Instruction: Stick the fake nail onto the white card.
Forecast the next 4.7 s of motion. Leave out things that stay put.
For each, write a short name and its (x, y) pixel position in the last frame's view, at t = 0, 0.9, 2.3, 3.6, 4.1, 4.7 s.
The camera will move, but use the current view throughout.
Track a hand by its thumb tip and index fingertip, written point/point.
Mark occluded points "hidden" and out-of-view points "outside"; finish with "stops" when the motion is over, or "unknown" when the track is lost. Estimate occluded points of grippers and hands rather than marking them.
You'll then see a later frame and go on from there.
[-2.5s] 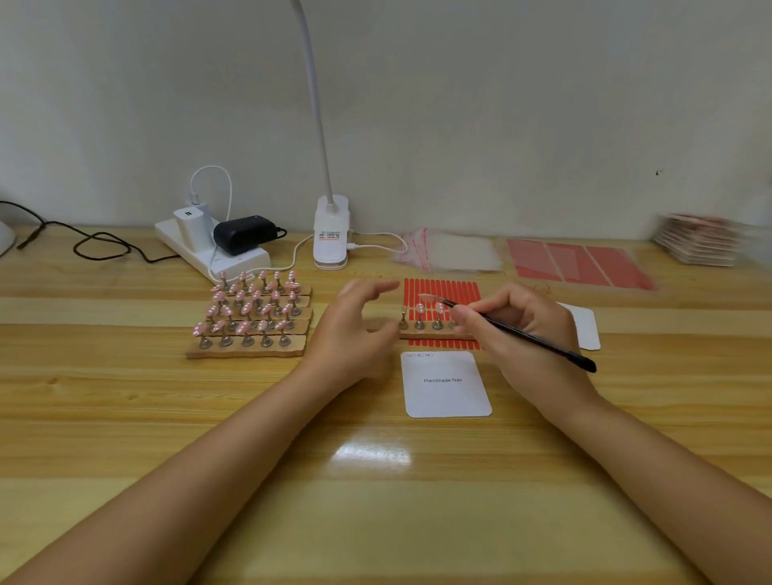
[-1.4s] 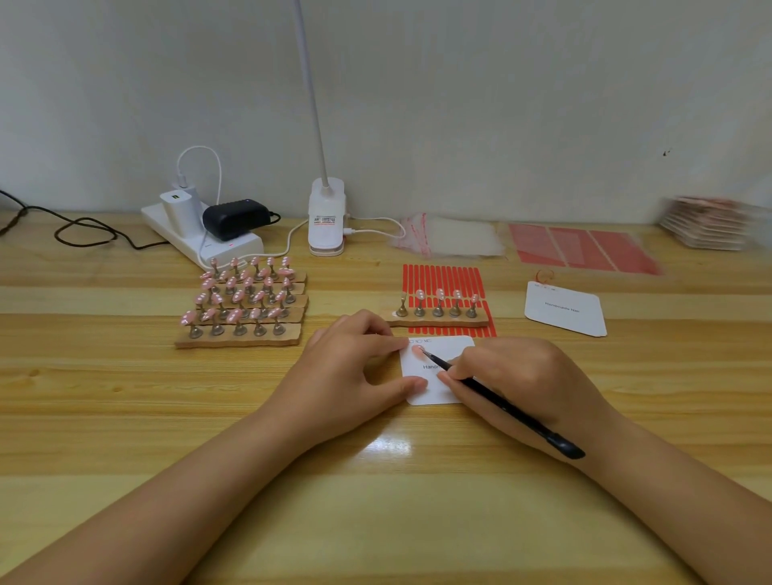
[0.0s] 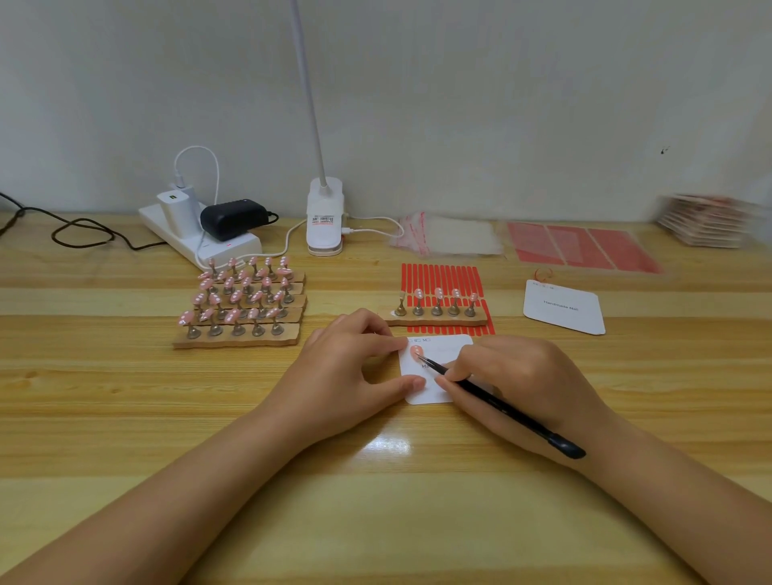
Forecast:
black tweezers: (504, 408) (501, 413) (512, 378) (504, 337) (518, 309) (547, 295)
pink fake nail with white dots: (419, 293) (419, 293) (419, 293) (419, 293) (425, 286) (453, 264)
left hand: (424, 374)/(419, 328) (425, 375)/(417, 330) (415, 307)/(402, 278) (429, 307)/(423, 309) stops
right hand: (443, 379)/(458, 382) (440, 374)/(455, 387) (442, 359)/(455, 367) (437, 314)/(437, 314) (448, 286)/(455, 292) (477, 264)/(483, 268)

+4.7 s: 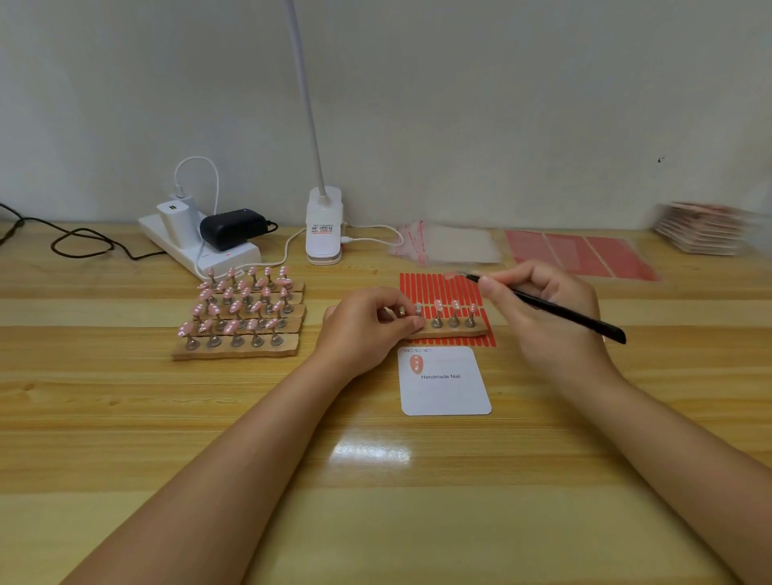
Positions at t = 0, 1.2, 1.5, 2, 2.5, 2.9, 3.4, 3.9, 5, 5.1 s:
black tweezers: (546, 306) (517, 417) (517, 418) (542, 389) (534, 352) (519, 364) (537, 338) (544, 394) (546, 405) (556, 391)
pink fake nail with white dots: (452, 275) (429, 362) (430, 364) (428, 373) stops
pink fake nail with white dots: (438, 305) (438, 305) (438, 305) (438, 305) (438, 305) (438, 305) (449, 306) (437, 360) (436, 374) (436, 374)
left hand: (430, 315)/(425, 317) (429, 317)/(424, 319) (428, 318)/(423, 319) (426, 324)/(423, 317) (444, 320)/(440, 320) (439, 326)/(437, 327) stops
right hand: (476, 274)/(482, 279) (455, 377)/(455, 381) (458, 384)/(455, 385) (469, 362)/(470, 362) (467, 331)/(470, 323) (455, 337)/(457, 331) (467, 315)/(473, 318) (467, 377)/(466, 374) (471, 391)/(470, 392) (471, 376)/(481, 379)

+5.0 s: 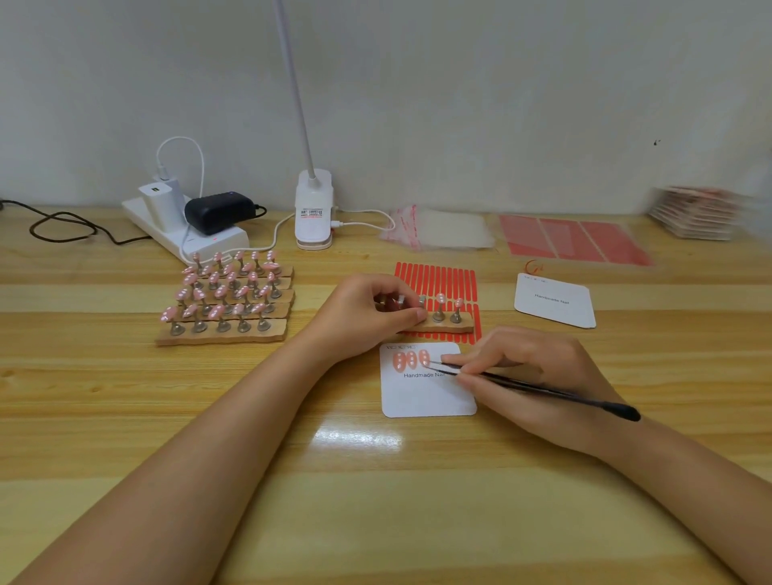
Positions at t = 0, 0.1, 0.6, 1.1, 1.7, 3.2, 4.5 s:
black tweezers: (534, 388) (545, 375) (536, 359) (537, 348) (574, 296) (536, 412) (545, 362)
pink fake nail with white dots: (440, 298) (440, 298) (440, 298) (440, 298) (473, 272) (439, 359) (437, 360)
left hand: (429, 311)/(426, 312) (429, 312)/(424, 312) (448, 311)/(446, 301) (450, 315)/(447, 310) (451, 318)/(445, 316) (449, 317)/(446, 314) (468, 315)/(460, 306)
right hand: (459, 375)/(459, 376) (460, 360)/(470, 363) (466, 332)/(465, 323) (461, 327)/(466, 324) (508, 270)/(513, 273) (466, 383)/(468, 384) (483, 333)/(480, 329)

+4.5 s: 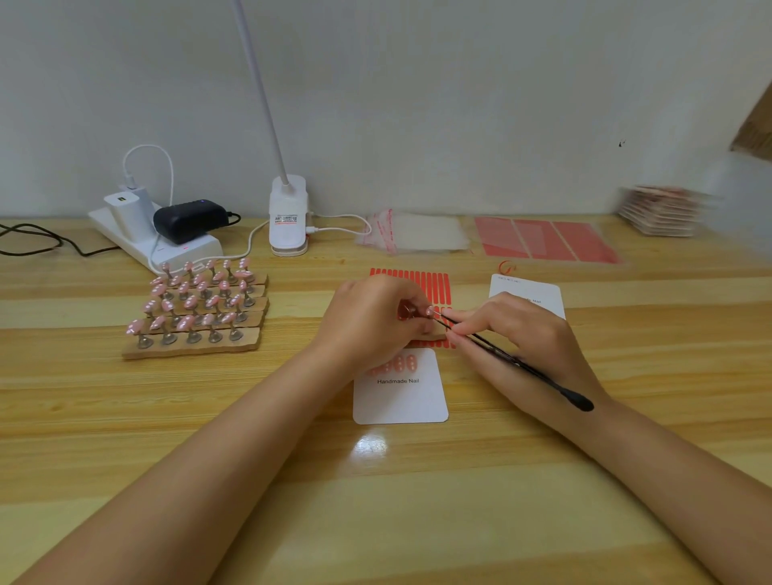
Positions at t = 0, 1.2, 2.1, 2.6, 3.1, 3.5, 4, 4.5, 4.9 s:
black tweezers: (514, 361) (548, 316) (492, 261) (530, 273) (540, 343) (510, 386) (500, 393) (542, 369) (503, 390)
wooden nail stand with five pegs: (404, 330) (395, 331) (391, 328) (390, 324) stops
pink fake nail with white dots: (432, 310) (432, 310) (439, 267) (459, 251) (443, 295) (418, 313) (412, 316) (432, 334) (430, 349)
left hand: (441, 317)/(433, 308) (412, 328)/(409, 272) (389, 323)/(394, 283) (388, 324)/(395, 281) (414, 294)/(419, 297) (416, 310)/(422, 323) (412, 309)/(422, 316) (427, 336)/(440, 346) (428, 355)/(441, 369)
right hand: (454, 334)/(451, 330) (485, 288)/(494, 288) (448, 253)/(454, 257) (480, 251)/(485, 256) (468, 311)/(477, 318) (446, 333)/(447, 335) (436, 339)/(436, 337) (470, 312)/(452, 327) (426, 356)/(438, 337)

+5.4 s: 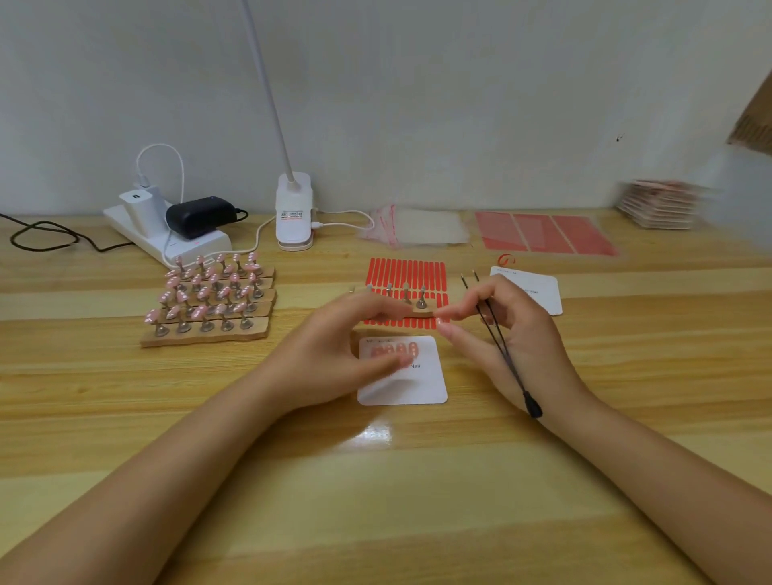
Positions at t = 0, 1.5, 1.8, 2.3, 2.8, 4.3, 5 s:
black tweezers: (502, 347) (471, 359) (467, 358) (487, 342) (507, 341) (525, 329) (528, 324)
white Handmade Nail card: (402, 370) (403, 367) (406, 367) (410, 363) (398, 314) (395, 340) (393, 338)
pink fake nail with white dots: (378, 353) (378, 353) (384, 349) (387, 344) (408, 288) (414, 317) (419, 312)
pink fake nail with white dots: (391, 351) (391, 351) (396, 349) (400, 343) (414, 302) (416, 331) (415, 330)
pink fake nail with white dots: (402, 350) (402, 350) (408, 348) (413, 343) (418, 314) (417, 345) (415, 344)
pink fake nail with white dots: (413, 350) (413, 350) (420, 348) (425, 343) (422, 326) (416, 359) (415, 357)
pink fake nail with white dots: (439, 321) (428, 350) (431, 351) (436, 345) (423, 337) (414, 371) (412, 369)
left hand: (410, 358)/(419, 309) (418, 375)/(427, 308) (426, 377)/(400, 304) (413, 402)/(386, 322) (380, 299)/(380, 267) (400, 323)/(413, 301) (398, 322)/(411, 302)
right hand: (435, 327)/(459, 315) (429, 346)/(445, 341) (412, 367)/(443, 335) (427, 335)/(451, 320) (440, 342)/(462, 323) (464, 301)/(460, 298) (474, 297)/(467, 290)

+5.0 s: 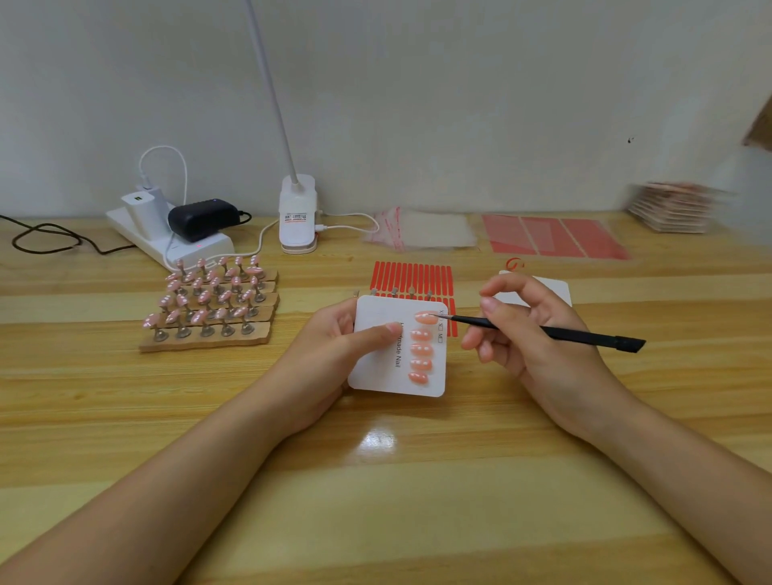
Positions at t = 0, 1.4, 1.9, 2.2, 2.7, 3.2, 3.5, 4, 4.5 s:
black tweezers: (540, 332) (553, 324) (522, 345) (523, 344) (579, 324) (542, 332) (534, 334) (542, 327) (532, 335)
white Handmade Nail card: (398, 345) (396, 340) (408, 351) (409, 358) (401, 339) stops
pink fake nail with white dots: (426, 318) (420, 314) (434, 328) (436, 335) (422, 312) stops
pink fake nail with white dots: (421, 337) (417, 330) (432, 344) (433, 351) (421, 328) (420, 329) (420, 330) (426, 317) (420, 325)
pink fake nail with white dots: (421, 351) (419, 344) (431, 358) (432, 366) (422, 341) stops
pink fake nail with white dots: (421, 364) (419, 359) (428, 373) (430, 380) (423, 355) stops
pink fake nail with white dots: (417, 378) (418, 371) (426, 386) (426, 394) (422, 367) stops
left hand: (403, 328)/(416, 307) (400, 325)/(412, 302) (412, 334)/(425, 314) (415, 342)/(426, 319) (402, 322)/(413, 301) stops
right hand: (483, 302)/(476, 295) (493, 288)/(487, 284) (433, 325)/(471, 316) (430, 332)/(471, 314) (550, 255)/(465, 275) (483, 314)/(485, 310) (466, 314)/(479, 313) (488, 307)/(495, 301) (476, 318)/(482, 314)

